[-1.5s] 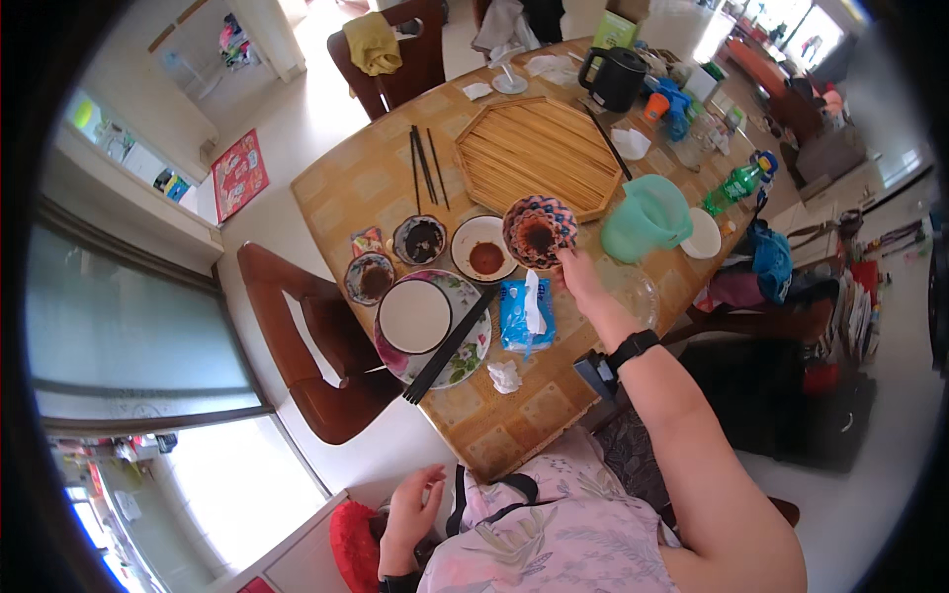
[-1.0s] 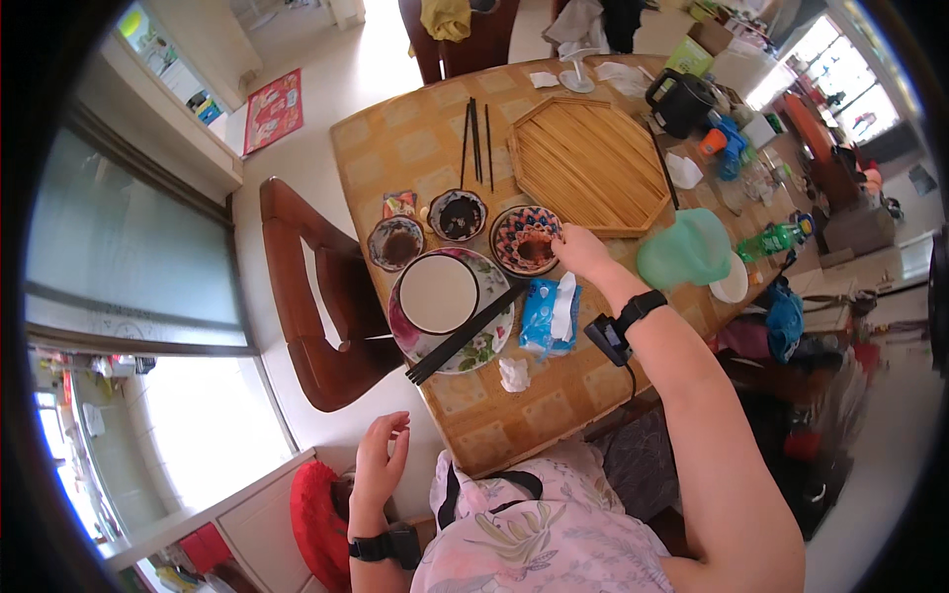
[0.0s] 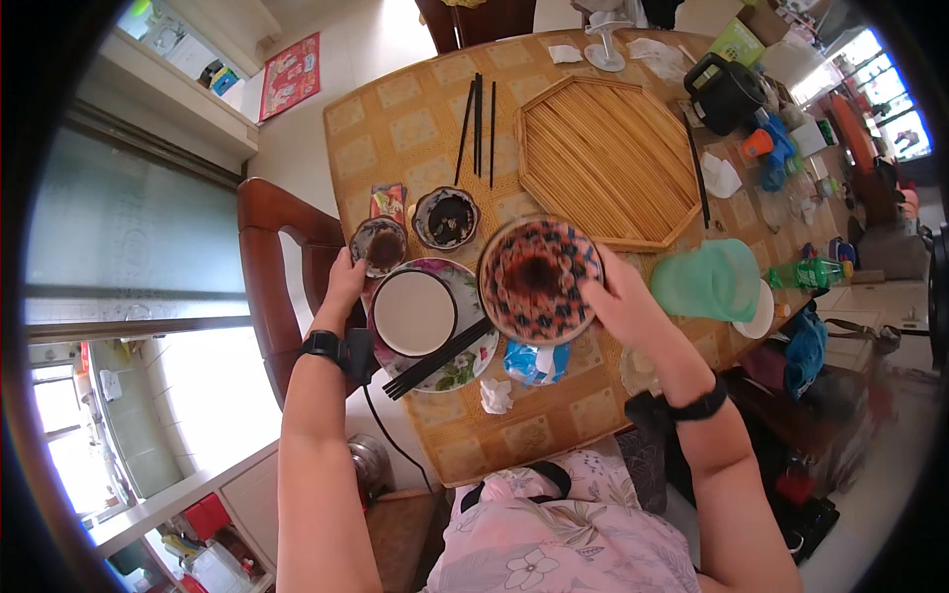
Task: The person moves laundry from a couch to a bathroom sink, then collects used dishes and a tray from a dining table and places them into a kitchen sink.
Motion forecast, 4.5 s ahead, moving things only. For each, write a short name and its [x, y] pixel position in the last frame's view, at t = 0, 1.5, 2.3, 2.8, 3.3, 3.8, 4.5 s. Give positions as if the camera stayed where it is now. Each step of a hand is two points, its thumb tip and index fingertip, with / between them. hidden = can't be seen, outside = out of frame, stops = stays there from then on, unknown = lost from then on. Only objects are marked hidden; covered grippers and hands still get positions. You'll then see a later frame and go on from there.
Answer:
pink and blue patterned bowl: [537, 279] [461, 443] [462, 435] [449, 446] [446, 435] [440, 437] [428, 460]
white bowl with dark rim and blue outside: [540, 282] [461, 451] [461, 442] [448, 452] [444, 442] [439, 443] [427, 466]
small scalloped dish with brown sauce: [378, 245] [453, 456] [460, 445] [446, 456] [440, 445] [434, 448] [420, 476]
clear glass bowl: [647, 371] [658, 340] [582, 415] [532, 427] [534, 418] [525, 412] [489, 431]
left hand: [360, 257]/[359, 253] [430, 442]/[422, 415] [437, 446]/[429, 415] [422, 454]/[417, 422] [422, 451]/[413, 421] [418, 452]/[409, 425] [400, 472]/[393, 442]
right hand: [586, 281]/[578, 262] [661, 373]/[652, 370] [605, 438]/[605, 418] [560, 444]/[559, 422] [561, 436]/[559, 419] [554, 429]/[550, 414] [512, 435]/[507, 408]

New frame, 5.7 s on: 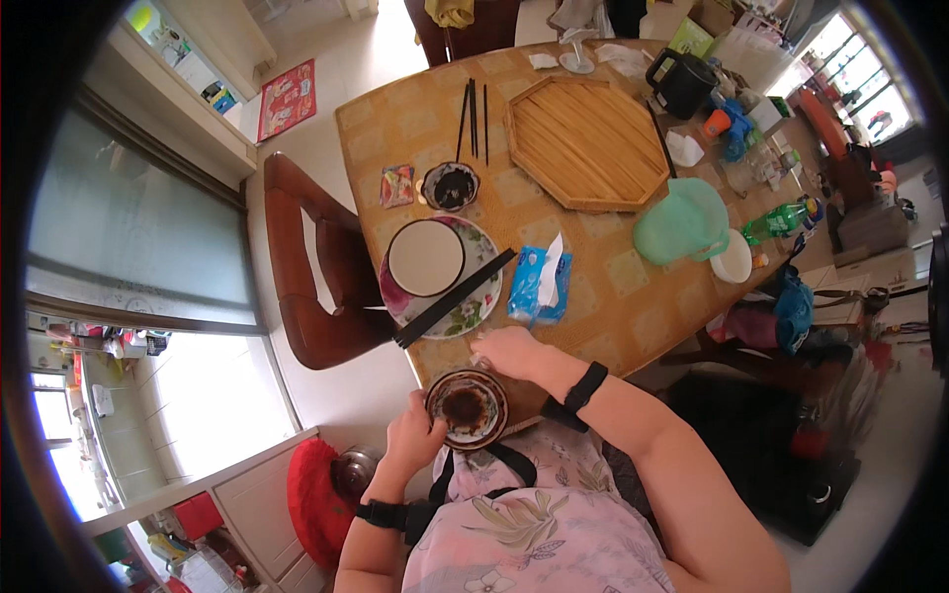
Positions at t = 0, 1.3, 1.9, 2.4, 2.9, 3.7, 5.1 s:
pink and blue patterned bowl: [466, 409] [467, 436] [460, 435] [457, 425] [454, 427] [458, 432] [438, 454]
white bowl with dark rim and blue outside: [467, 409] [468, 431] [462, 430] [459, 420] [456, 424] [460, 428] [440, 449]
small scalloped dish with brown sauce: [464, 408] [464, 440] [458, 447] [453, 435] [451, 436] [455, 437] [433, 460]
bunch of black chopsticks: [473, 119] [463, 124] [462, 101] [653, 104] [672, 127] [658, 138] [641, 75]
octagonal bamboo tray: [586, 144] [586, 144] [586, 144] [586, 144] [586, 144] [571, 151] [529, 47]
left hand: [438, 418]/[422, 395] [418, 493]/[384, 487] [411, 488]/[386, 485] [394, 479]/[385, 471] [381, 481]/[370, 471] [417, 470]/[406, 461] [442, 476]/[423, 462]
right hand: [487, 360]/[486, 357] [470, 138]/[456, 133] [442, 111]/[439, 105] [651, 116]/[659, 114] [664, 127]/[671, 131] [660, 140]/[662, 151] [625, 53]/[632, 58]

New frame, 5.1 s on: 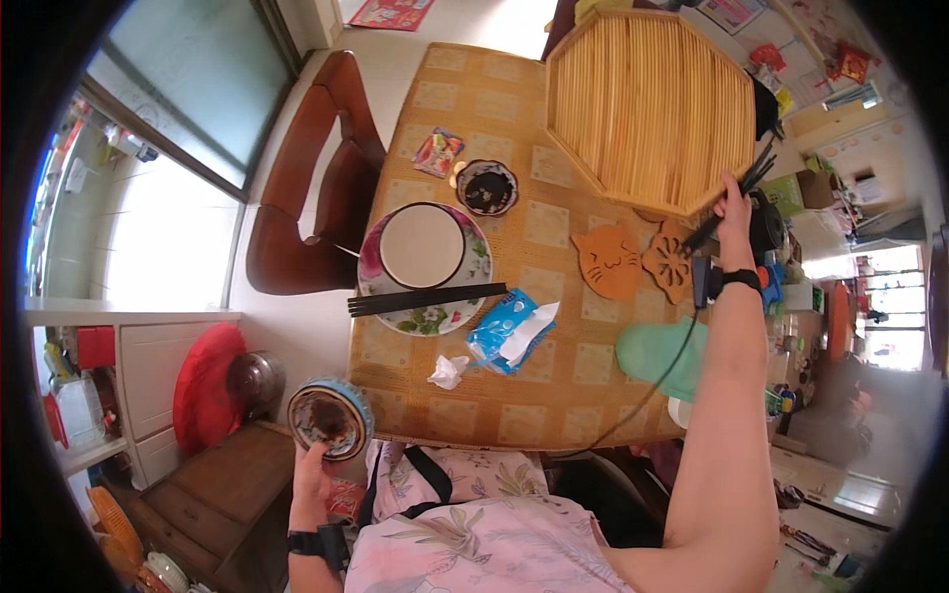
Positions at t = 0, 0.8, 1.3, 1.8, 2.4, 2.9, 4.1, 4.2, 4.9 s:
pink and blue patterned bowl: [332, 420] [261, 422] [189, 400] [152, 320] [106, 244] [92, 262] [58, 267] [57, 267] [49, 250]
white bowl with dark rim and blue outside: [337, 417] [260, 421] [186, 400] [149, 320] [103, 242] [90, 260] [58, 265] [57, 264] [48, 248]
small scalloped dish with brown sauce: [325, 423] [260, 423] [188, 399] [152, 318] [106, 245] [92, 263] [58, 269] [57, 268] [49, 252]
clear glass bowl: hidden [289, 410] hidden hidden hidden [102, 254] hidden hidden [54, 247]
bunch of black chopsticks: [728, 205] [431, 208] [185, 264] [129, 194] [91, 162] [111, 124] [81, 160] [79, 161] [71, 171]
octagonal bamboo tray: [652, 113] [399, 101] [116, 277] [94, 227] [80, 206] [101, 156] [75, 175] stops
left hand: [325, 443]/[316, 418] [267, 443]/[260, 423] [199, 421]/[196, 401] [155, 326]/[159, 321] [108, 255]/[112, 259] [96, 270]/[99, 275] [61, 273]/[64, 274] [60, 273]/[62, 273] [50, 255]/[52, 258]
right hand: [728, 176]/[730, 183] [709, 186]/[680, 161] [178, 261]/[186, 264] [125, 193]/[129, 199] [87, 164]/[91, 165] [108, 125]/[110, 126] [80, 157]/[81, 159] [78, 158]/[79, 159] [70, 166]/[71, 168]

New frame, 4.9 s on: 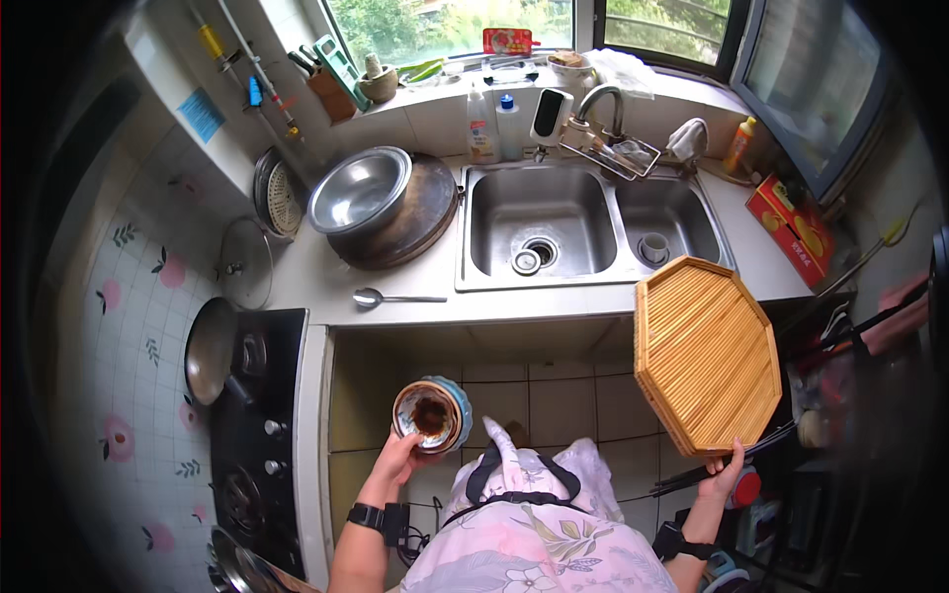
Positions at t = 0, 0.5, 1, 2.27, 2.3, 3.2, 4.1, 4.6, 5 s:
pink and blue patterned bowl: [432, 415] [378, 236] [392, 206] [366, 201] [366, 201] [368, 196] [351, 206] [336, 207] [340, 177]
white bowl with dark rim and blue outside: [437, 414] [387, 234] [399, 204] [369, 199] [369, 199] [369, 197] [352, 205] [337, 206] [341, 176]
small scalloped dish with brown sauce: [427, 417] [369, 236] [384, 206] [365, 202] [365, 202] [368, 197] [351, 207] [335, 208] [339, 178]
clear glass bowl: [457, 414] hidden hidden hidden hidden hidden hidden [360, 201] [372, 174]
bunch of black chopsticks: [722, 464] [727, 399] [726, 347] [467, 169] [454, 171] [421, 170] [407, 167] [404, 168] [431, 135]
octagonal bamboo tray: [707, 356] [723, 290] [740, 260] [704, 217] stops
left hand: [421, 437]/[420, 415] [366, 266]/[375, 260] [378, 234]/[383, 235] [358, 216]/[365, 223] [356, 214]/[363, 223] [319, 230]/[309, 228] [305, 230]/[299, 230] [289, 235]/[297, 235] [300, 231]/[295, 229]
right hand: [739, 438]/[729, 444] [751, 364]/[744, 370] [754, 319]/[747, 322] [450, 176]/[445, 181] [441, 177]/[437, 181] [409, 171]/[413, 174] [392, 177]/[406, 180] [392, 179]/[400, 181] [420, 154]/[427, 156]

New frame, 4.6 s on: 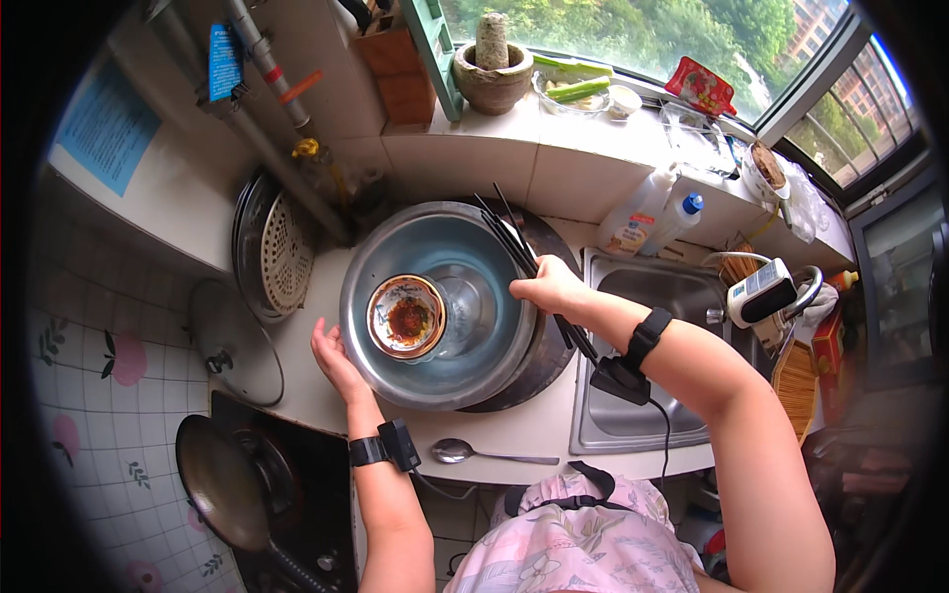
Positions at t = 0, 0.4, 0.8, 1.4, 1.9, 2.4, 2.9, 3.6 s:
pink and blue patterned bowl: [406, 316] [461, 336] [639, 393] [673, 364] [643, 326] stops
white bowl with dark rim and blue outside: [409, 317] [464, 338] [638, 397] [672, 368] [643, 328] [639, 336] stops
small scalloped dish with brown sauce: [405, 317] [458, 338] [638, 393] [672, 364] [642, 324] [638, 332] stops
clear glass bowl: [452, 313] [520, 332] [614, 442] [646, 388] [633, 351] hidden hidden hidden
bunch of black chopsticks: [540, 277] [647, 301] [731, 421] [704, 416] [675, 391] [671, 385] [669, 368] [647, 378]
large steel basin: [439, 305] [510, 333] [639, 422] [657, 379] [643, 344] [634, 347] [647, 347] [647, 347]
left hand: [314, 335]/[321, 320] [346, 359]/[329, 339] [384, 380]/[357, 356] [522, 414]/[511, 394] [461, 473]/[475, 470] [454, 458]/[475, 465] [477, 444]/[485, 455] [394, 434]/[408, 451]
right hand: [514, 290]/[525, 292] [620, 328]/[621, 323] [708, 432]/[705, 429] [685, 417]/[690, 421] [663, 376]/[668, 380] [657, 380]/[660, 384] [660, 372]/[659, 375] [661, 373]/[667, 358]

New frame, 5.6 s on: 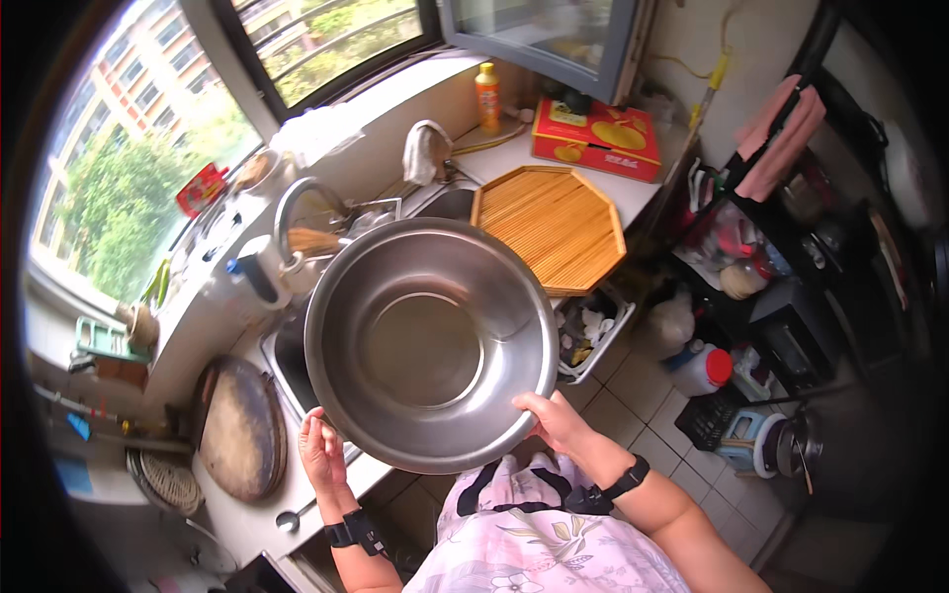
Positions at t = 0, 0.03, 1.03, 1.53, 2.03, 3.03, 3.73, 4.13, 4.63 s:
shiny steel basin: [432, 345] [445, 337] [770, 298] [760, 240] [758, 224] [790, 210] [836, 179] [820, 177] [817, 177]
steel pot with red bowl inside: hidden hidden [816, 180] [816, 180] [800, 191] [791, 180] hidden hidden [794, 171]
left hand: [311, 418]/[317, 408] [314, 408]/[323, 398] [693, 311]/[677, 309] [710, 240]/[697, 245] [717, 237]/[707, 239] [749, 201]/[741, 212] [804, 154]/[800, 168] [804, 161]/[786, 168] [790, 225]/[783, 224]
right hand: [516, 399]/[511, 403] [526, 396]/[520, 399] [800, 345]/[775, 356] [836, 234]/[838, 223] [830, 201]/[838, 193] [847, 195]/[850, 195] [861, 196]/[861, 199] [848, 202]/[848, 205] [829, 196]/[831, 196]

